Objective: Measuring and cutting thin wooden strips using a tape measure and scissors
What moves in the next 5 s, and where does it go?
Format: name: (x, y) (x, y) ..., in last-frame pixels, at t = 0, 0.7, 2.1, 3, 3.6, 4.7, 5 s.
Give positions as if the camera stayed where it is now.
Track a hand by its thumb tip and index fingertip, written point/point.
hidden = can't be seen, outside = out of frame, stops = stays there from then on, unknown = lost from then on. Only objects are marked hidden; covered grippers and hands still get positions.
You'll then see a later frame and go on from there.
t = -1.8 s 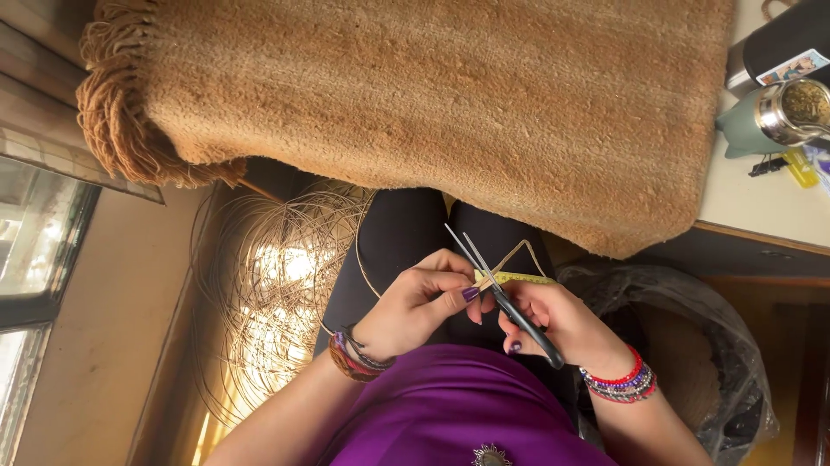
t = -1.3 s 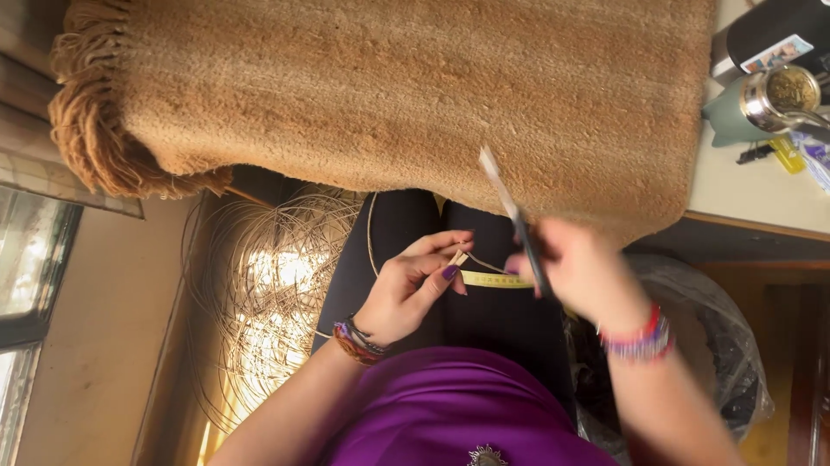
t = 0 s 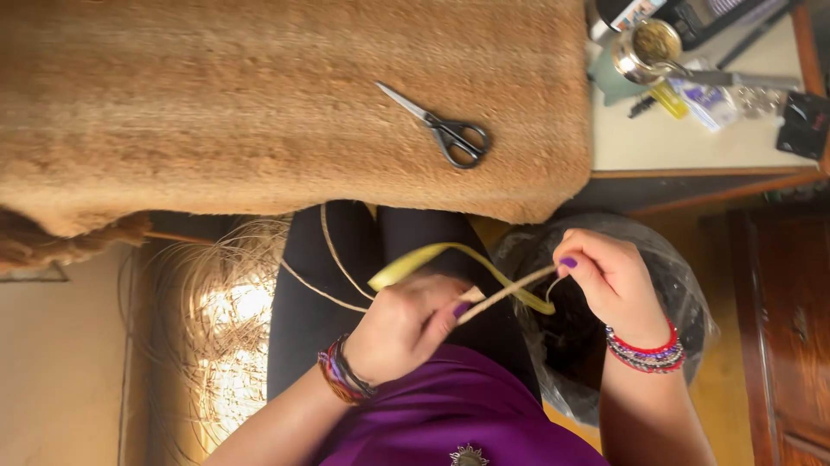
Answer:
bunch of thin wooden strips: (472, 304) (298, 228) (378, 276) (443, 291) (444, 298) (436, 285) (406, 259)
yellow tape measure: (454, 247) (413, 289) stops
left hand: (460, 306)/(460, 311) (297, 233)/(326, 230) (214, 247)/(95, 238) (425, 303)/(414, 304) (456, 311)/(429, 294) (417, 328)/(397, 246) (298, 294)/(300, 292)
right hand: (563, 250)/(564, 273) (474, 262)/(465, 263) (498, 283)/(496, 283) (482, 291)/(495, 290) (462, 299)/(480, 296) (475, 296)/(484, 293) (538, 264)/(539, 263)

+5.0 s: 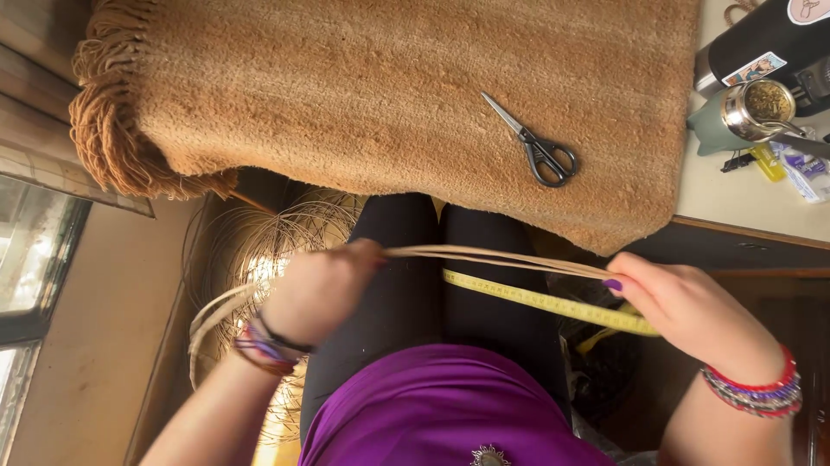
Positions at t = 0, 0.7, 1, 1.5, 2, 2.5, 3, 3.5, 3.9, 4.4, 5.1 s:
black-handled scissors: (530, 140) (530, 140) (530, 140) (530, 140) (530, 140) (530, 140) (530, 140) (530, 135) (542, 166) (496, 296) (496, 300)
bunch of thin wooden strips: (480, 255) (478, 263) (496, 275) (487, 283) (484, 287) (474, 268) (466, 272) (471, 238) (438, 231) (465, 277) (471, 281)
left hand: (374, 265)/(374, 264) (374, 266)/(390, 255) (455, 290)/(470, 280) (496, 295)/(496, 258) (483, 318)/(486, 250) (420, 278)/(421, 278) (421, 277)/(418, 282) (458, 253)/(459, 255) (431, 237)/(434, 265) (460, 285)/(464, 307) (454, 291)/(471, 319)
right hand: (610, 288)/(610, 288) (600, 287)/(598, 287) (539, 287)/(535, 287) (503, 296)/(516, 296) (528, 285)/(524, 282) (533, 262)/(539, 280) (514, 268)/(492, 267) (547, 184)/(544, 156) (554, 199)/(564, 169) (496, 347)/(481, 315) (487, 344)/(490, 337)

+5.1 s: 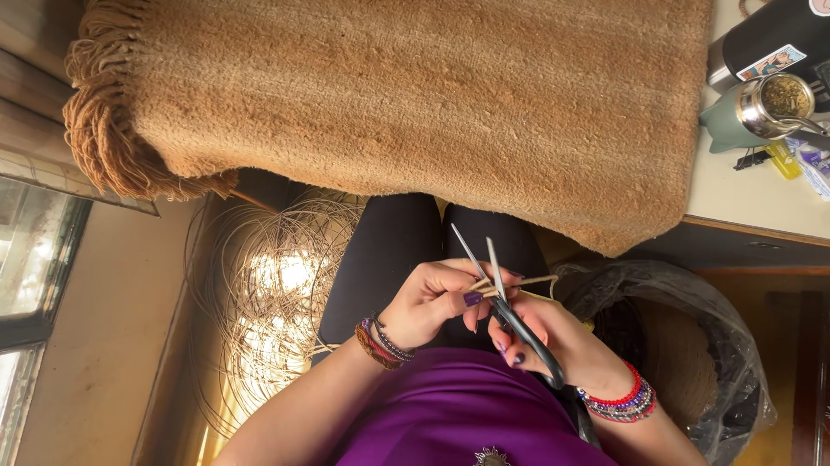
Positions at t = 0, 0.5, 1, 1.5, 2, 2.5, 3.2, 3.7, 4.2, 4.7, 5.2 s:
black-handled scissors: (503, 307) (548, 165) (542, 151) stops
bunch of thin wooden strips: (477, 289) (464, 263) (449, 251) (472, 266) (512, 283) (400, 213) (428, 214) (424, 242) (489, 298) (487, 252) (513, 291)
yellow tape measure: (532, 295) (532, 295) (518, 293) (561, 281) (568, 289) (474, 297) stops
left hand: (460, 300)/(477, 327) (462, 274)/(470, 298) (448, 265)/(456, 286) (483, 275)/(490, 289) (510, 289)/(509, 313) (404, 213)/(424, 226) (426, 217)/(452, 227) (273, 149)/(296, 160) (484, 303)/(478, 222) (319, 251)/(345, 228) (474, 300)/(483, 295)
right hand: (494, 351)/(496, 343) (540, 207)/(570, 167) (581, 314)/(574, 303) (639, 305)/(623, 298) (614, 297)/(598, 289) (537, 273)/(521, 281) (485, 301)/(484, 304) (513, 287)/(503, 279) (533, 311)/(549, 317) (645, 288)/(665, 304) (569, 302)/(573, 306)

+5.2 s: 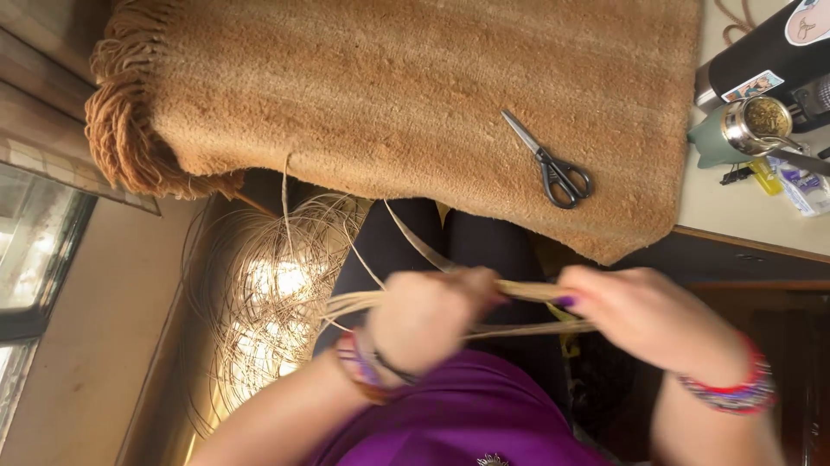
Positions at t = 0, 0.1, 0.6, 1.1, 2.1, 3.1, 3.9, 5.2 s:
black-handled scissors: (545, 158) (545, 158) (545, 158) (545, 158) (545, 158) (545, 158) (545, 158) (540, 251)
bunch of thin wooden strips: (519, 290) (514, 276) (407, 312) (487, 268) (501, 264) (407, 301) (503, 308) (427, 229)
left hand: (481, 297)/(490, 293) (408, 284)/(425, 274) (537, 326)/(512, 293) (407, 275)/(401, 234) (420, 276)/(413, 274) (521, 321)/(523, 257) (490, 316)/(493, 310) (419, 240)/(415, 258)
right hand: (572, 303)/(576, 307) (618, 305)/(618, 309) (528, 310)/(546, 313) (603, 296)/(602, 298) (607, 294)/(610, 297) (517, 309)/(529, 317) (530, 314)/(503, 299) (538, 289)/(527, 257)

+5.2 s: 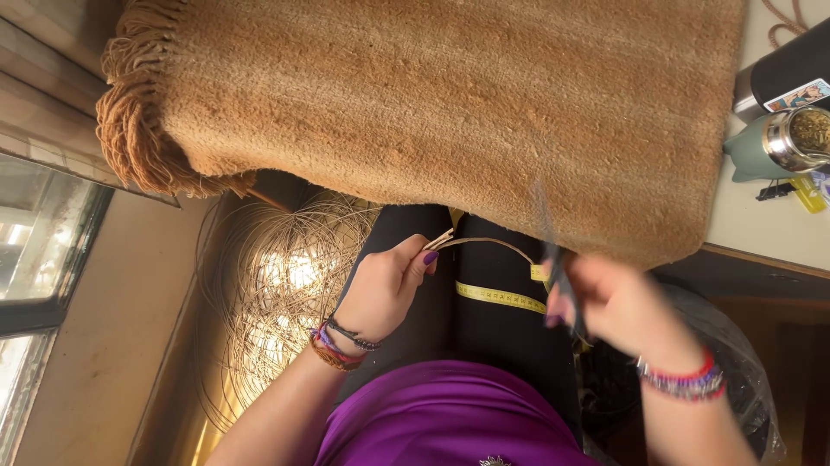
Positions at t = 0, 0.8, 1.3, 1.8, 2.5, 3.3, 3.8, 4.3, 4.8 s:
black-handled scissors: (558, 269) (504, 308) (517, 314) (562, 171) stops
bunch of thin wooden strips: (438, 242) (476, 289) (481, 290) (475, 269) (470, 235) (434, 245) (419, 318) (484, 277) (424, 332)
left hand: (430, 254)/(426, 272) (468, 299)/(463, 317) (471, 300)/(459, 335) (474, 280)/(464, 314) (470, 241)/(497, 243) (249, 153)/(271, 162) (546, 345)/(559, 283) (338, 254)/(369, 240) (567, 353)/(539, 321)
right hand: (554, 308)/(543, 273) (500, 343)/(484, 331) (516, 352)/(501, 342) (585, 196)/(580, 187) (499, 291)/(486, 308) (551, 296)/(537, 283) (542, 328)/(553, 343) (627, 330)/(636, 332) (556, 342)/(563, 354)

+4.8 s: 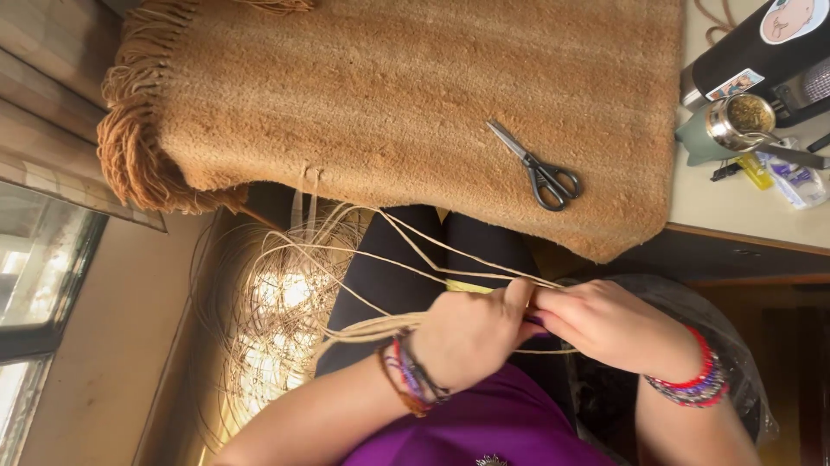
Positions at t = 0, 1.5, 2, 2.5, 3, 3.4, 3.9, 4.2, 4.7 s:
bunch of thin wooden strips: (415, 318) (401, 302) (485, 290) (462, 262) (464, 268) (396, 296) (487, 297) (494, 284) (508, 304)
left hand: (547, 325)/(519, 298) (529, 318)/(502, 319) (492, 328)/(485, 266) (384, 260)/(372, 254) (363, 259)/(347, 258) (504, 306)/(492, 306) (493, 321)/(490, 263) (410, 280)/(415, 276) (496, 303)/(480, 304)
right hand: (539, 319)/(546, 331) (540, 325)/(555, 327) (550, 319)/(556, 320) (586, 305)/(598, 315) (584, 309)/(590, 308) (529, 317)/(540, 317) (522, 311)/(546, 317) (556, 311)/(577, 314) (535, 316)/(552, 321)

